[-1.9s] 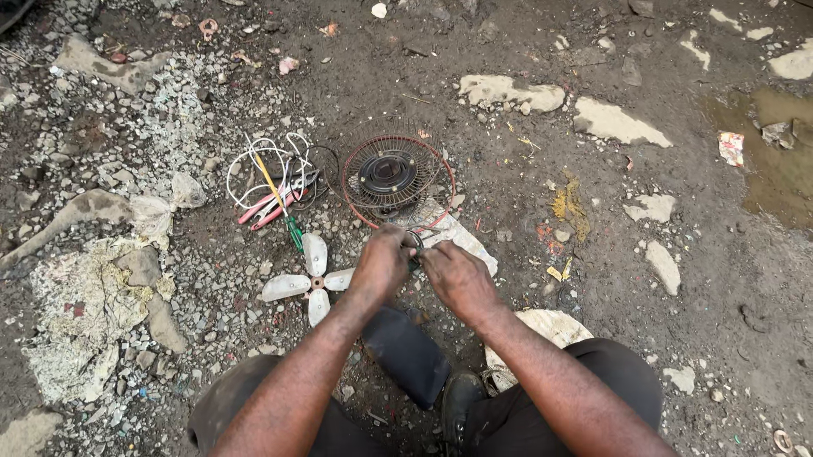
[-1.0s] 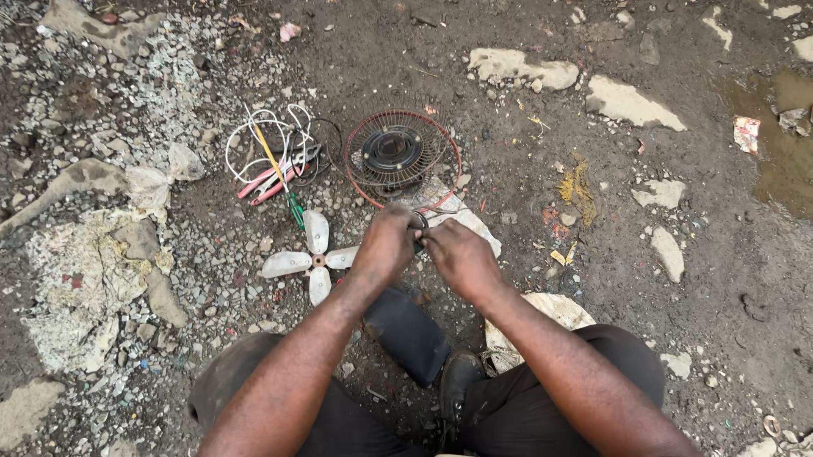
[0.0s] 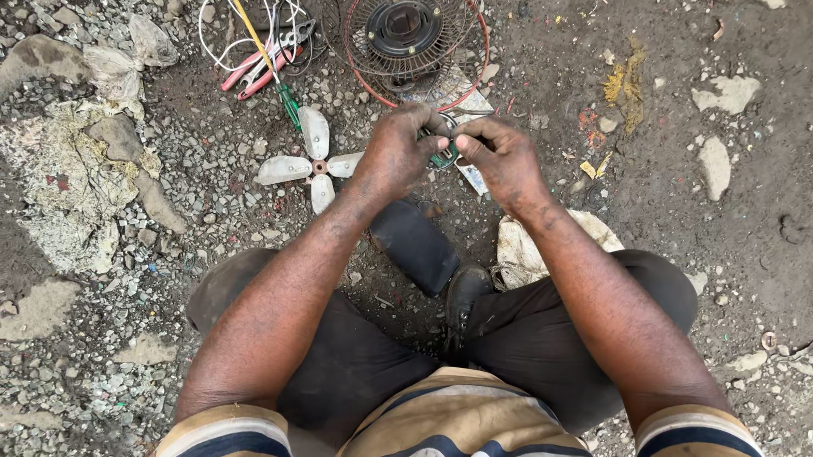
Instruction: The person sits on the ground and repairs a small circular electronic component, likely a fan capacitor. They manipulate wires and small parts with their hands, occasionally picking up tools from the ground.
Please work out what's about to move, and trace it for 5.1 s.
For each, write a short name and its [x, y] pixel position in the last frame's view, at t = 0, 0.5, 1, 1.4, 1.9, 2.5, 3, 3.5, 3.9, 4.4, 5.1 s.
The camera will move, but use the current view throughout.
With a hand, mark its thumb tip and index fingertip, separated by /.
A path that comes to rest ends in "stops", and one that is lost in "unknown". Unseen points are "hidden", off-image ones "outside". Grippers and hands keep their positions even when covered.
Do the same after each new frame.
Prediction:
round metal motor end cap with green brush plate: [441, 142] [437, 141] [439, 146] [438, 138] [448, 140] [476, 123] [520, 174] [583, 161] [591, 125] hidden hidden
left hand: [450, 143]/[442, 137] [441, 138]/[440, 125] [442, 144]/[441, 132] [437, 149]/[440, 109] [441, 149]/[447, 103] [463, 133]/[453, 92] [509, 149]/[518, 132] [571, 136]/[568, 135] [486, 114]/[482, 121] [438, 128]/[441, 130] [440, 144]/[442, 143]
right hand: [458, 142]/[454, 136] [451, 152]/[451, 137] [453, 151]/[455, 140] [458, 142]/[460, 136] [482, 132]/[473, 118] [499, 151]/[505, 113] [557, 177]/[555, 139] [632, 165]/[615, 143] [662, 117]/[625, 117] unknown

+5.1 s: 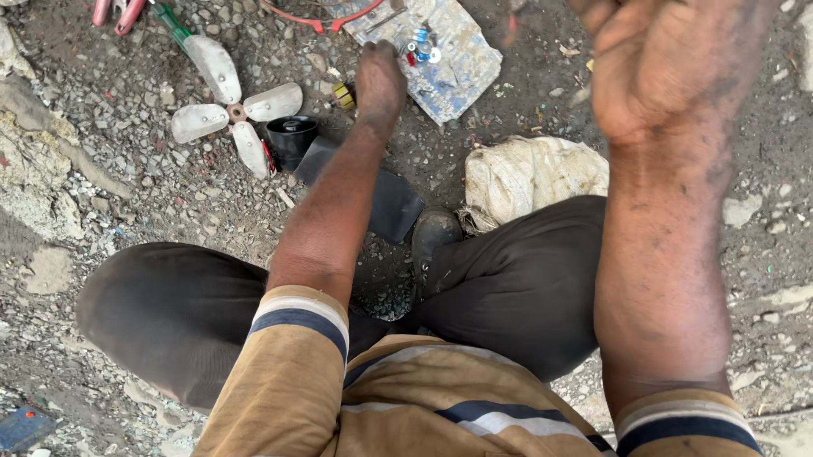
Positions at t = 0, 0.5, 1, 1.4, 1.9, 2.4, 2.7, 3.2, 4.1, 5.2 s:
round metal motor end cap with green brush plate: hidden [573, 3] [422, 96] [422, 96] [422, 96] [422, 96] [422, 96] [422, 96] [422, 96] [267, 103]
left hand: [394, 47]/[398, 45] [402, 48]/[402, 43] [420, 41]/[413, 29] [427, 48]/[422, 39] [418, 45]/[415, 31] [422, 52]/[424, 42] [411, 37]/[422, 44] [400, 36]/[418, 65] [386, 43]/[393, 42] [204, 120]/[198, 100]
right hand: outside outside [410, 64]/[420, 44] [401, 56]/[407, 52] [399, 58]/[401, 51] [401, 61]/[404, 52] [399, 58]/[403, 47] [392, 59]/[393, 52] [416, 36]/[424, 40] [263, 130]/[235, 62]

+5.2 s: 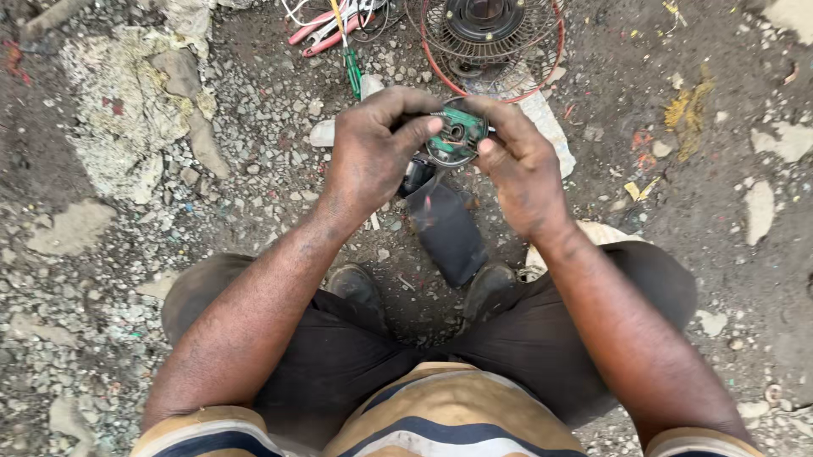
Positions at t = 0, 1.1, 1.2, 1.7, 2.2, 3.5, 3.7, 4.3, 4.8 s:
round metal motor end cap with green brush plate: [453, 133] [463, 111] [462, 107] [472, 114] [482, 134] [545, 254] [535, 257] [519, 260] [517, 264]
left hand: [437, 125]/[436, 112] [441, 111]/[437, 98] [440, 108]/[437, 95] [453, 119]/[448, 107] [461, 130]/[457, 116] [530, 241]/[526, 230] [512, 207]/[509, 200] [527, 282]/[527, 260] [523, 280]/[527, 263]
right hand: [478, 143]/[473, 98] [454, 147]/[467, 133] [453, 153]/[467, 142] [459, 141]/[471, 123] [559, 99]/[560, 95] [543, 274]/[561, 265] [535, 274]/[555, 268] [519, 280]/[540, 269] [520, 285]/[540, 272]

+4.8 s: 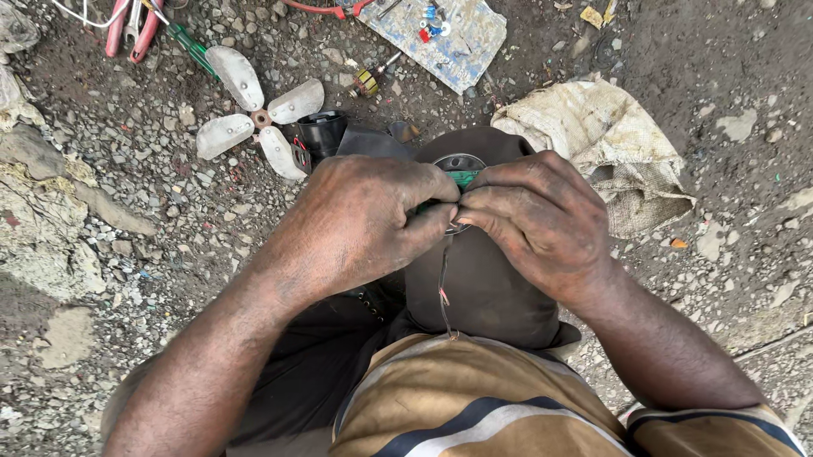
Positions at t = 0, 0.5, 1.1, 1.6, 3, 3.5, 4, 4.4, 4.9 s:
left hand: [452, 222]/[452, 199] [457, 213]/[451, 206] [455, 217]/[457, 203] [462, 209]/[470, 186] [466, 217]/[456, 198] [460, 206]/[444, 209] [467, 204]/[455, 196] [461, 209]/[441, 206] [444, 219]/[434, 209]
right hand: [462, 220]/[473, 199] [470, 225]/[480, 190] [486, 243]/[501, 191] [525, 215]/[528, 186] [478, 209]/[493, 193] [479, 212]/[494, 201] [478, 212]/[495, 208] [475, 213]/[491, 211] [470, 215]/[488, 200]

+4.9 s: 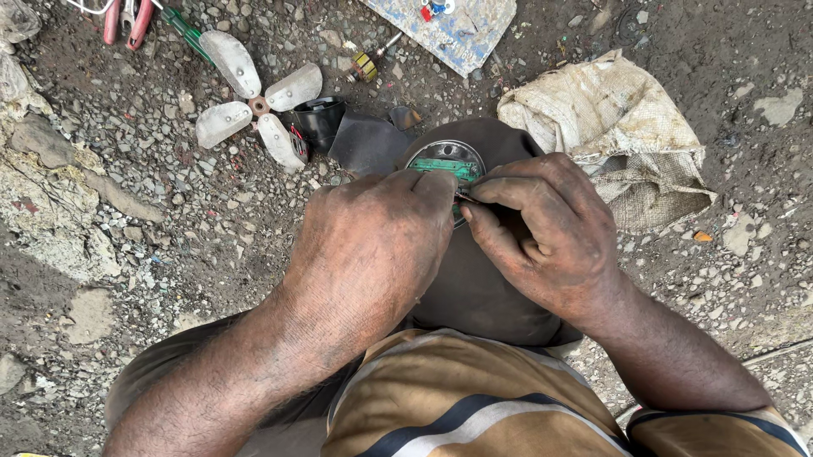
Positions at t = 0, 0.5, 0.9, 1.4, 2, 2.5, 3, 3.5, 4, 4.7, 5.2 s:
round metal motor end cap with green brush plate: [446, 176] [446, 179] [443, 181] [447, 190] [450, 183] [461, 180] [464, 177] [464, 177] [462, 178] [452, 177] [442, 173]
small metal coil spring: hidden hidden hidden hidden hidden hidden hidden hidden hidden [338, 175] [363, 167]
left hand: [436, 217]/[424, 207] [434, 223]/[428, 207] [437, 223]/[431, 209] [460, 238]/[457, 199] [460, 236]/[455, 192] [463, 234]/[464, 191] [466, 233]/[469, 188] [467, 232]/[469, 190] [461, 232]/[465, 193] [345, 183]/[349, 142] [376, 187]/[380, 149]
right hand: [466, 212]/[482, 198] [463, 220]/[474, 197] [461, 223]/[473, 194] [474, 232]/[480, 192] [484, 225]/[477, 209] [492, 206]/[482, 205] [496, 219]/[503, 189] [486, 207]/[501, 190] [482, 209]/[482, 178] [468, 211]/[466, 185] [447, 194]/[458, 178]

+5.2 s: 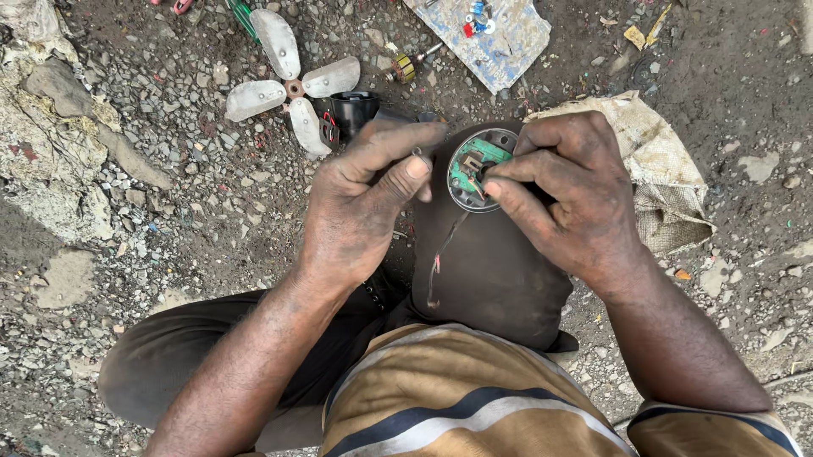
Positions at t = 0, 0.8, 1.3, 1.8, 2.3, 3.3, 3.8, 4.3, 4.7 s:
round metal motor end cap with green brush plate: [485, 170] [494, 169] [655, 210] [710, 194] [695, 193] [649, 183] [646, 188] [641, 184] [637, 186]
small metal coil spring: [418, 152] hidden hidden hidden hidden [681, 151] [676, 158] [676, 153] [669, 152]
left hand: [427, 172]/[436, 138] [420, 146]/[427, 121] [440, 29]/[443, 16] [439, 32]/[454, 28] [449, 28]/[451, 30] [656, 154]/[651, 149] [655, 160]/[649, 154] [654, 154]/[647, 150] [655, 145]/[647, 148]
right hand: [486, 191]/[501, 176] [497, 197]/[510, 176] [663, 215]/[674, 215] [723, 201]/[719, 200] [711, 196]/[704, 202] [697, 168]/[725, 127] [672, 171]/[686, 154] [676, 163]/[683, 152] [664, 164]/[680, 149]

